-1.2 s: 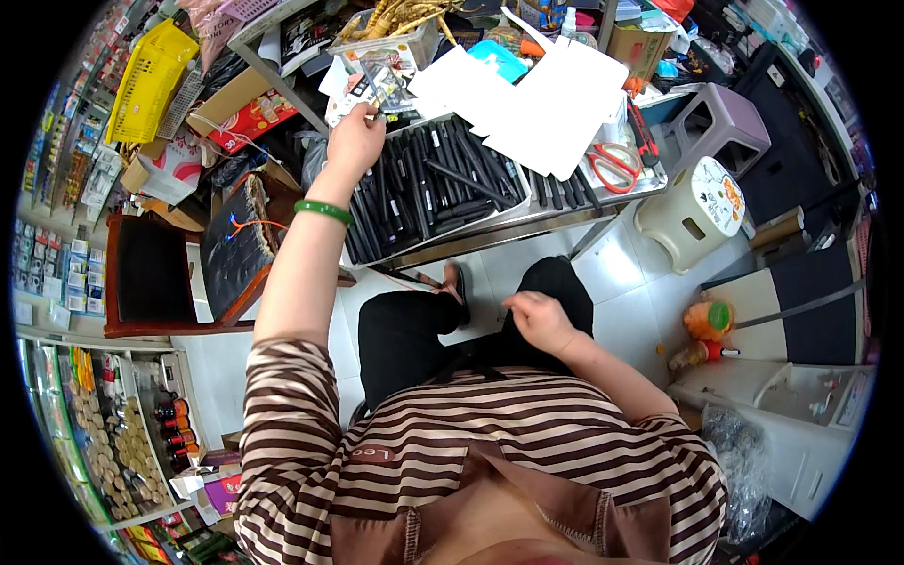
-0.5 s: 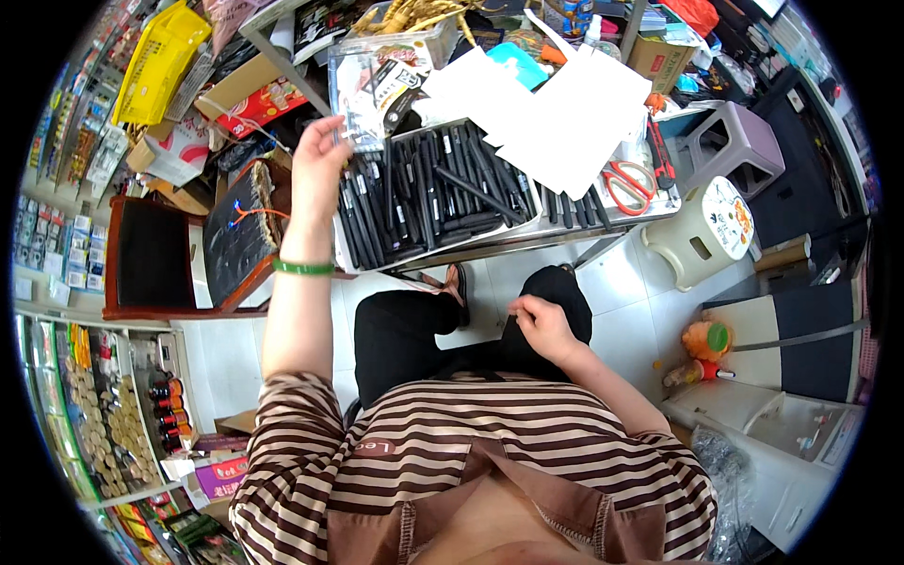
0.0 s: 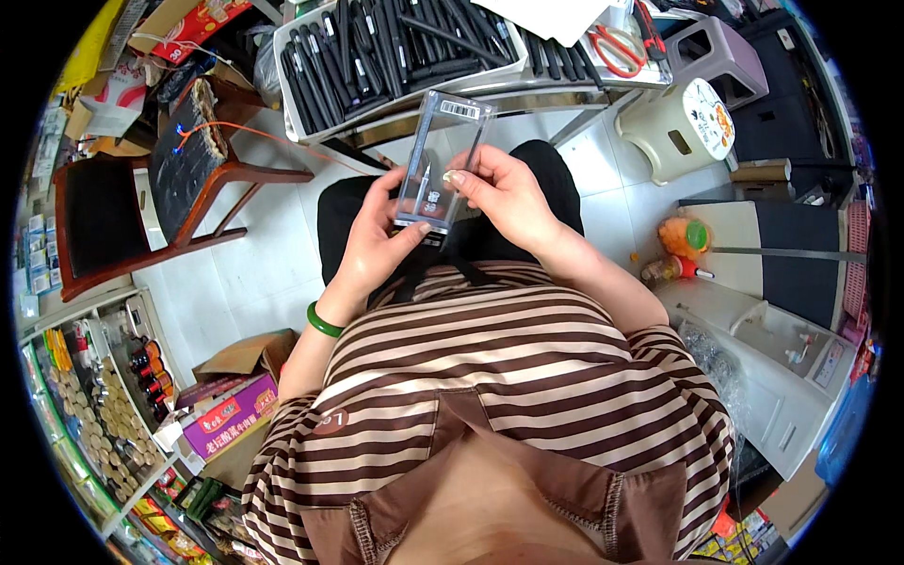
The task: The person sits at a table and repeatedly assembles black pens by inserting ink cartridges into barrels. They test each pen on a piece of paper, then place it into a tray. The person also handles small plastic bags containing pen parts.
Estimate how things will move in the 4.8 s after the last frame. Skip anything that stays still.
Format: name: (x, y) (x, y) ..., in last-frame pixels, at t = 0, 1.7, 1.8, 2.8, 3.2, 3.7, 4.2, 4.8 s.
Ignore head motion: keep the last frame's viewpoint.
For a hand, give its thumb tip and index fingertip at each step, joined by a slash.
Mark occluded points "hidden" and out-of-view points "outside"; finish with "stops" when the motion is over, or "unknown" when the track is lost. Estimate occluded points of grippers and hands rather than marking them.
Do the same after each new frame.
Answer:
clear plastic refill package: (444, 161) (449, 195) (449, 194) (389, 81) outside outside stops
thin ink refill: (435, 167) (467, 198) (467, 197) (592, 131) (536, 153) (473, 214) (516, 183) (606, 120)
left hand: (428, 225)/(413, 180) (432, 242)/(436, 240) (432, 241)/(436, 239) (359, 141)/(361, 132) outside (490, 175)/(500, 150) (479, 166)/(483, 162) (472, 178)/(471, 192)
right hand: (454, 179)/(448, 174) (510, 175)/(500, 171) (509, 177)/(500, 172) (602, 117)/(592, 129) (563, 133)/(557, 147) (509, 163)/(511, 160) (505, 181)/(507, 169) (597, 116)/(586, 122)

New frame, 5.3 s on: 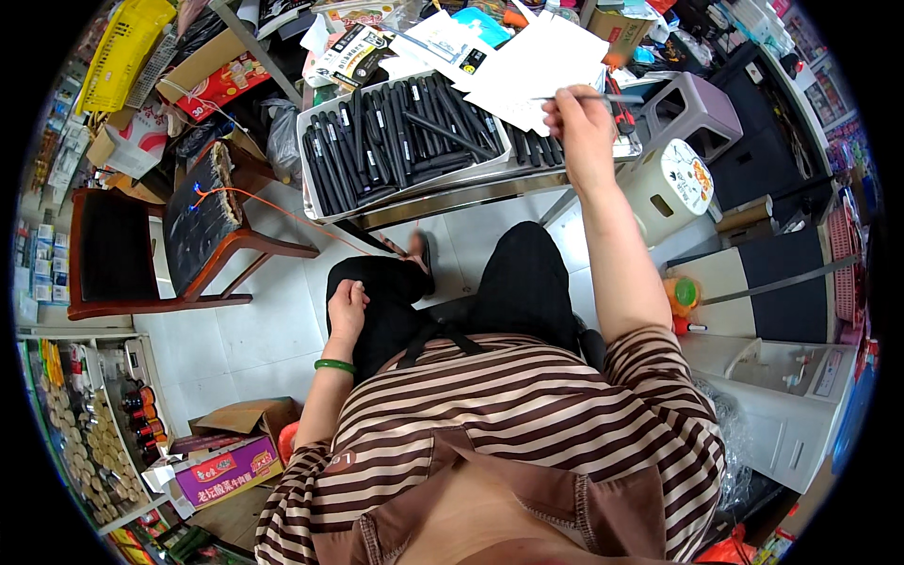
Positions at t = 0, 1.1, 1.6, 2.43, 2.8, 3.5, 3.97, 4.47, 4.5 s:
clear plastic refill package: (442, 51) (442, 51) (464, 55) (464, 59) (482, 74) stops
thin ink refill: (586, 97) (498, 62) (503, 60) (501, 51) (466, 142) (416, 164) (402, 166) (448, 241) (445, 264)
black pen barrel: hidden hidden hidden hidden hidden (414, 125) (405, 110) (417, 183) (412, 199)
right hand: (561, 91)/(557, 94) (482, 70)/(491, 71) (484, 69)/(492, 71) (488, 61)/(490, 62) (456, 128)/(467, 118) (413, 152)/(423, 142) (414, 155)/(415, 132) (421, 222)/(437, 215) (420, 239)/(436, 234)

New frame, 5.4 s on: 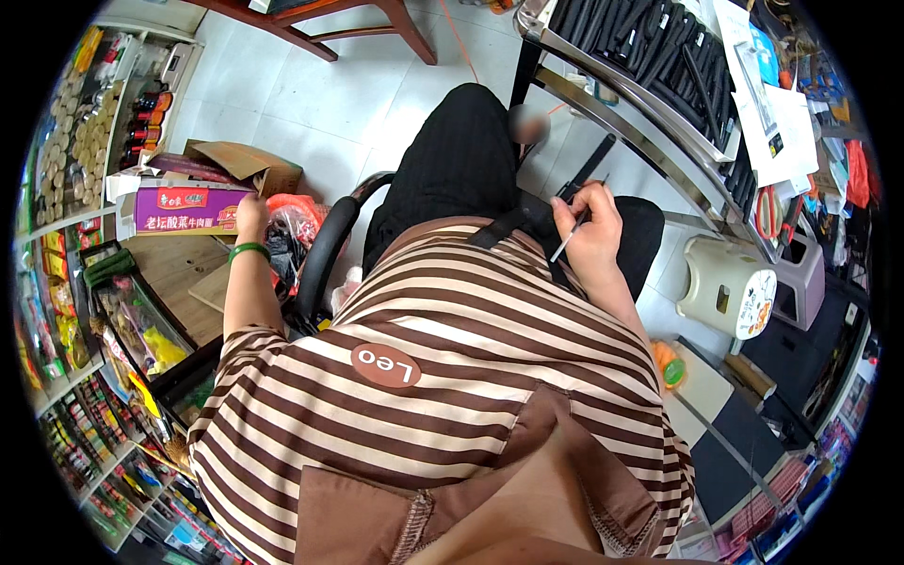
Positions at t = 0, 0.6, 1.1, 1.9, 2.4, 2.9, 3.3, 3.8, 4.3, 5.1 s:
thin ink refill: (575, 226) (557, 229) (574, 225) (745, 210) (826, 208) hidden hidden hidden hidden hidden
black pen barrel: (596, 157) (561, 151) (569, 196) (615, 199) (812, 185) (777, 96) (779, 100) (776, 96) (781, 101) (790, 116)
black pen cap: (568, 194) (548, 184) (545, 200) (551, 197) hidden hidden hidden hidden hidden hidden
black pen grip section: hidden hidden hidden (574, 209) (781, 144) (742, 81) (741, 85) (741, 83) (748, 89) (761, 113)
left hand: (265, 196)/(259, 198) (556, 190)/(569, 184) (535, 209)/(539, 219) (553, 214)/(548, 231) (493, 138)/(488, 139) (488, 134)/(485, 136) (507, 138)/(508, 137) (728, 124)/(733, 100) (720, 128)/(719, 103) (720, 126)/(719, 102)
right hand: (557, 204)/(579, 209) (537, 211)/(560, 214) (569, 190)/(571, 185) (576, 202)/(574, 207) (795, 146)/(784, 147) (746, 72)/(745, 83) (748, 79)/(748, 87) (743, 77)/(746, 83) (749, 82)/(753, 89) (761, 103)/(766, 111)

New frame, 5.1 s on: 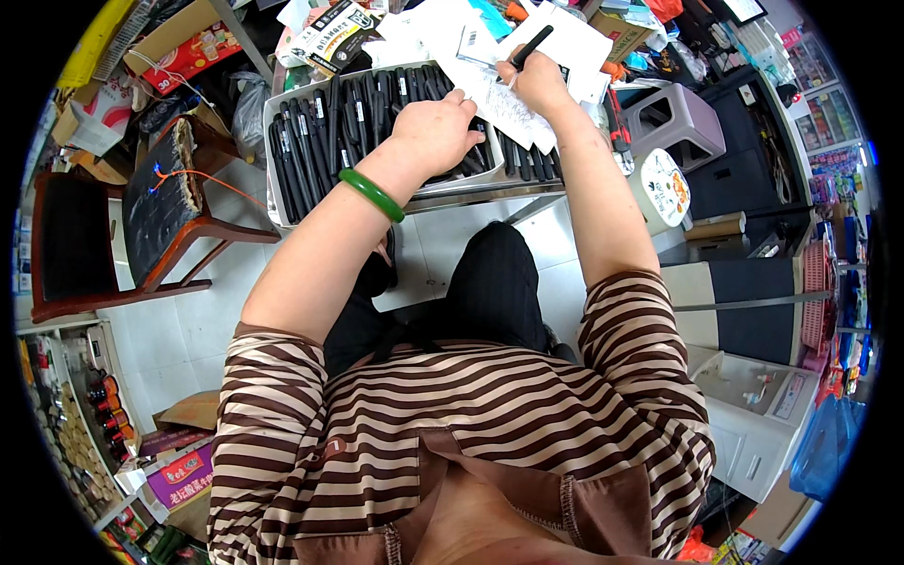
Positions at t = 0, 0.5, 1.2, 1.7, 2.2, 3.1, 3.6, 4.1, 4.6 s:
thin ink refill: hidden (518, 181) (472, 304) (474, 310) (476, 316) (479, 334) (469, 326) (477, 301) (512, 304)
black pen barrel: (534, 44) (488, 165) (429, 312) (433, 308) (422, 306) (421, 302) (415, 298) (414, 297) (454, 276)
black pen cap: hidden hidden (404, 347) (388, 343) (382, 347) (380, 347) (377, 343) (375, 342) (346, 327)
black pen grip section: (508, 72) (435, 173) (380, 316) (368, 298) (365, 304) (355, 295) (348, 289) (346, 288) (318, 278)
left hand: (475, 137)/(461, 115) (455, 183)/(460, 144) (405, 332)/(404, 306) (363, 302)/(376, 287) (380, 316)/(388, 298) (356, 299)/(372, 282) (349, 293)/(365, 276) (345, 290)/(361, 276) (304, 277)/(321, 265)
right hand: (500, 65)/(512, 65) (478, 154)/(476, 167) (437, 287)/(433, 313) (450, 312)/(436, 310) (444, 287)/(427, 307) (437, 310)/(443, 298) (436, 307)/(448, 296) (436, 301)/(446, 292) (479, 282)/(491, 272)

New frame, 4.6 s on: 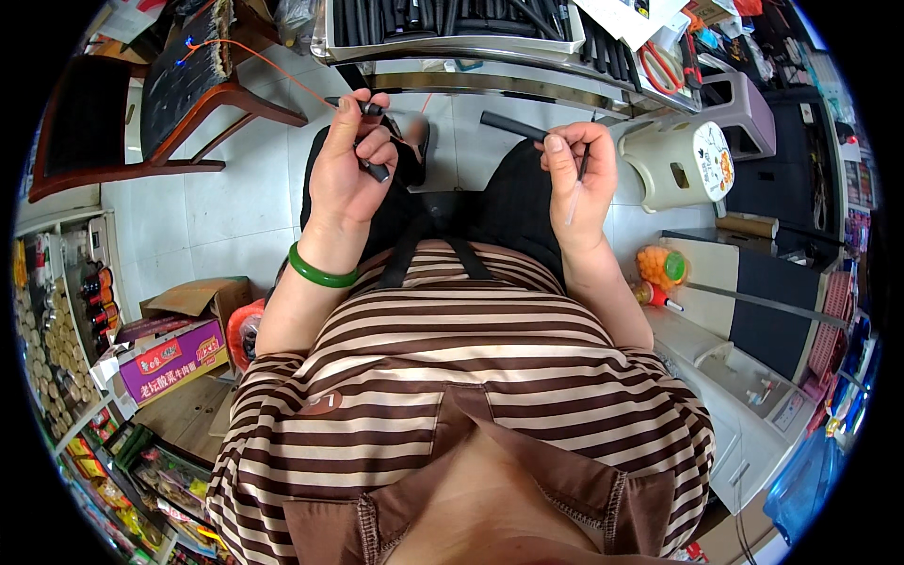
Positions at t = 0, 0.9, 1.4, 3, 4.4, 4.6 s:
thin ink refill: (579, 177) (534, 160) (526, 165) (481, 245) (420, 230) (418, 227)
black pen barrel: (518, 129) (500, 135) (484, 142) (429, 210) stops
black pen cap: (374, 169) hidden hidden (390, 242) (394, 250) (398, 251)
black pen grip section: (356, 106) (193, 335) hidden (398, 194) stops
thin ink refill: (400, 138) (215, 325) hidden hidden hidden hidden
left hand: (340, 101)/(363, 93) (181, 337)/(187, 332) (189, 380)/(193, 374) (379, 178)/(405, 176) (393, 185)/(416, 195) (395, 184)/(418, 198)
right hand: (547, 140)/(561, 136) (527, 138)/(531, 137) (511, 142)/(515, 142) (438, 224)/(443, 215) (432, 265)/(432, 259) (429, 261)/(427, 252)

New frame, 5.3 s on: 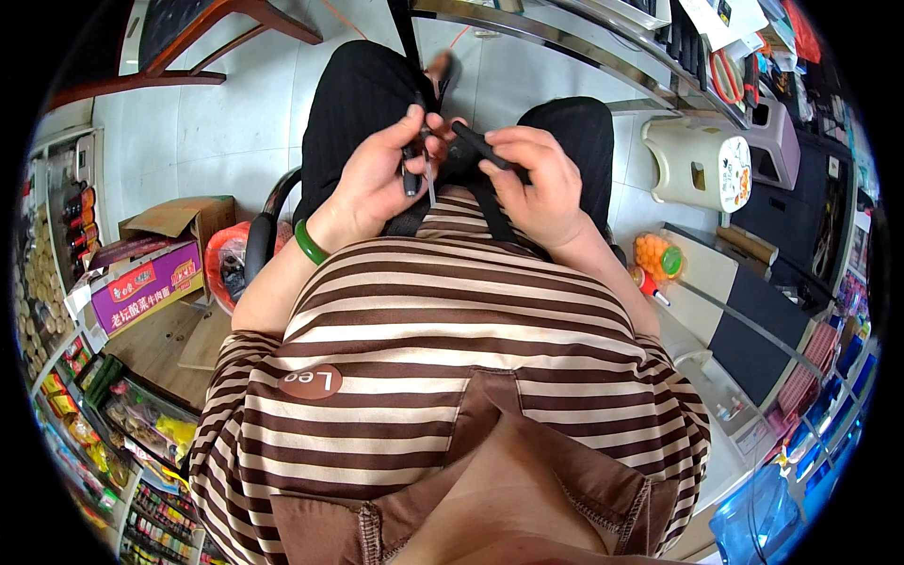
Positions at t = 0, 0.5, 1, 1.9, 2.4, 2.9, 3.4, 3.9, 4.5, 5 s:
thin ink refill: (428, 167) (418, 136) (419, 136) hidden hidden hidden hidden hidden hidden hidden
black pen barrel: (486, 150) (459, 180) (459, 182) (459, 151) (469, 129) (467, 129) (469, 128) (469, 123) (472, 129) (456, 132)
black pen cap: (410, 175) (396, 147) (397, 147) (415, 164) (412, 165) (400, 165) (406, 168) stops
black pen grip section: (422, 120) (398, 114) (399, 114) (418, 99) (396, 81) (398, 78) (393, 83) (396, 87) stops
left hand: (413, 106)/(432, 122) (383, 91)/(402, 96) (385, 92)/(404, 96) (406, 90)/(439, 95) (399, 84)/(433, 81) (408, 88)/(431, 78) (408, 93)/(430, 83) (411, 95)/(431, 88) (411, 95)/(430, 86) (412, 95)/(437, 93)
right hand: (484, 165)/(500, 151) (459, 207)/(481, 194) (459, 212)/(474, 200) (465, 175)/(484, 167) (479, 152)/(484, 140) (480, 155)/(481, 136) (481, 158)/(476, 140) (494, 147)/(492, 123) (484, 153)/(486, 131) (487, 141)/(470, 157)

